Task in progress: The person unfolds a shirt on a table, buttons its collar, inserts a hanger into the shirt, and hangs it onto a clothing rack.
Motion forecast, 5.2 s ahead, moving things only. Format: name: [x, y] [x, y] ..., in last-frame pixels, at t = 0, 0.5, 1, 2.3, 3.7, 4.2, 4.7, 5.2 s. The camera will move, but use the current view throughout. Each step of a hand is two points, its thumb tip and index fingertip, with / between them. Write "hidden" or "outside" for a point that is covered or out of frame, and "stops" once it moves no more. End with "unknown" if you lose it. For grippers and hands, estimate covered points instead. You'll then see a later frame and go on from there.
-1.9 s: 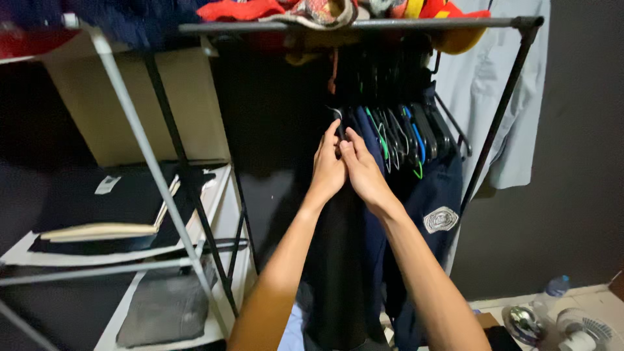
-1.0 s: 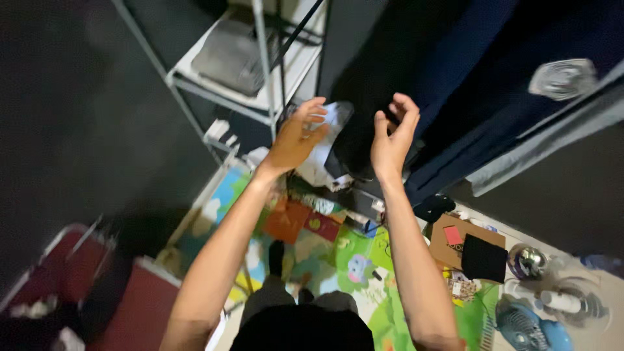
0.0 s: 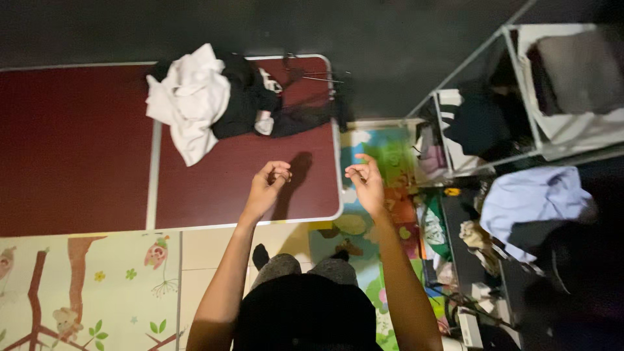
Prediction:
white button-up shirt: [190, 99] [190, 99] [190, 99] [195, 126] [87, 156] [101, 128] [113, 142] [167, 174]
left hand: [284, 176]/[288, 168] [189, 186]/[190, 179] [169, 184]/[170, 176] [186, 145]/[176, 134] [117, 151]/[113, 135] [42, 109]/[48, 101] outside/[1, 95] [79, 167]/[81, 163]
right hand: [350, 170]/[357, 157] [259, 179]/[264, 166] [228, 169]/[231, 157] [211, 128]/[216, 117] [144, 161]/[147, 140] [224, 116]/[220, 111] [282, 112]/[280, 111] [279, 164]/[278, 155]

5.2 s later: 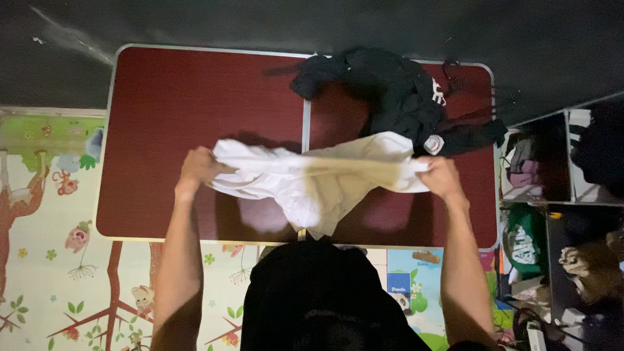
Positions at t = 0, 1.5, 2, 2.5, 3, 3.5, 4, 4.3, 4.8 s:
white button-up shirt: [317, 177] [354, 153] [318, 161] [316, 162] [308, 169] [312, 169] [312, 161] [306, 163] [327, 157]
left hand: [228, 162]/[223, 156] [343, 199]/[341, 164] [254, 143]/[251, 132] [249, 147]/[237, 139] [223, 171]/[210, 159] [176, 138]/[163, 133] [233, 186]/[214, 172] [217, 169]/[213, 169] [311, 147]/[307, 137]
right hand: [419, 175]/[415, 164] [317, 154]/[321, 139] [333, 166]/[331, 155] [316, 183]/[315, 156] [387, 162]/[406, 147] [477, 155]/[473, 150] [388, 195]/[391, 189] [389, 189]/[386, 194] [352, 161]/[367, 157]

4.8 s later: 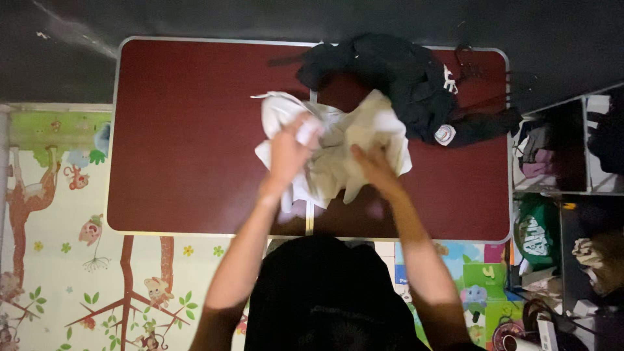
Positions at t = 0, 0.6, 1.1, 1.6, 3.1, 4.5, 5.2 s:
white button-up shirt: [333, 146] [341, 143] [347, 143] [342, 135] [350, 127] [354, 126] [345, 119]
left hand: [317, 136]/[313, 126] [328, 169]/[328, 161] [305, 179]/[304, 162] [318, 174]/[314, 175] [336, 154]/[333, 150] [296, 134]/[302, 139] [360, 162]/[360, 142]
right hand: [359, 150]/[375, 146] [351, 142]/[344, 142] [386, 112]/[378, 113] [357, 164]/[360, 155] [381, 153]/[376, 158] [419, 143]/[414, 140] [357, 155]/[354, 151]

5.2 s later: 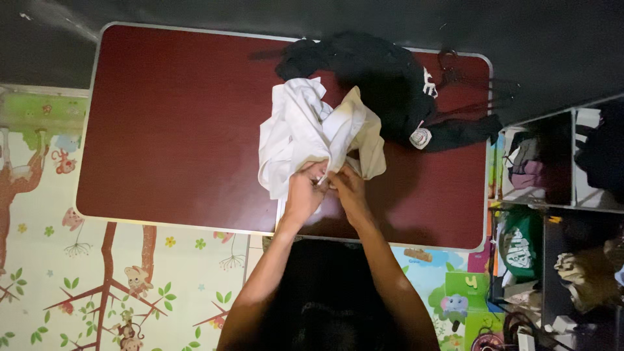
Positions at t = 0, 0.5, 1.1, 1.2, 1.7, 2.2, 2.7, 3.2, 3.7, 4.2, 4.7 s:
left hand: [329, 182]/[331, 161] [330, 181]/[327, 171] [323, 180]/[321, 174] [314, 177]/[309, 171] [304, 167]/[302, 159] [325, 174]/[326, 168] [325, 172]/[324, 163] [324, 173]/[324, 167] [323, 168]/[323, 167] [318, 168]/[319, 165] [322, 170]/[315, 168]
right hand: [329, 173]/[327, 168] [330, 176]/[329, 174] [335, 171]/[331, 172] [343, 169]/[341, 170] [351, 173]/[353, 166] [333, 175]/[336, 169] [333, 175]/[335, 169] [332, 175]/[334, 170] [324, 173]/[331, 165] [322, 177]/[325, 169] [332, 174]/[330, 169]

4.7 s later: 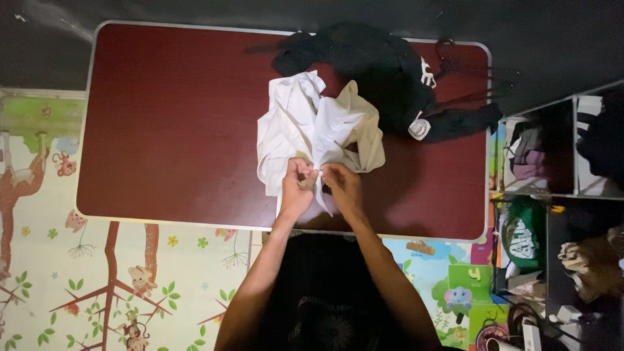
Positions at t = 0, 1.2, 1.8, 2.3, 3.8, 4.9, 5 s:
left hand: [315, 169]/[308, 167] [310, 160]/[311, 159] [314, 165]/[314, 162] [314, 175]/[314, 172] [314, 179]/[317, 168] [318, 171]/[320, 169] [318, 172]/[321, 171]

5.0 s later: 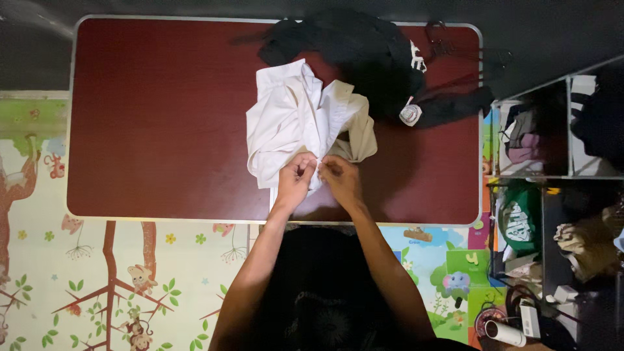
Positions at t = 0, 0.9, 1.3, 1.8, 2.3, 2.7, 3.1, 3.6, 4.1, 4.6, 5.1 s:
left hand: [315, 163]/[318, 162] [321, 171]/[311, 154] [313, 150]/[311, 145] [300, 142]/[299, 141] [314, 152]/[308, 145] [321, 155]/[311, 147] [320, 156]/[306, 153] [320, 156]/[303, 154] [319, 160]/[306, 154] [320, 160]/[315, 152] [325, 168]/[324, 152]
right hand: [321, 167]/[321, 165] [337, 155]/[336, 152] [321, 166]/[322, 162] [325, 160]/[327, 157] [326, 154]/[330, 150] [325, 157]/[329, 151] [326, 157]/[326, 153] [326, 160]/[324, 154] [327, 163]/[325, 159] [325, 159]/[325, 156] [327, 156]/[329, 152]

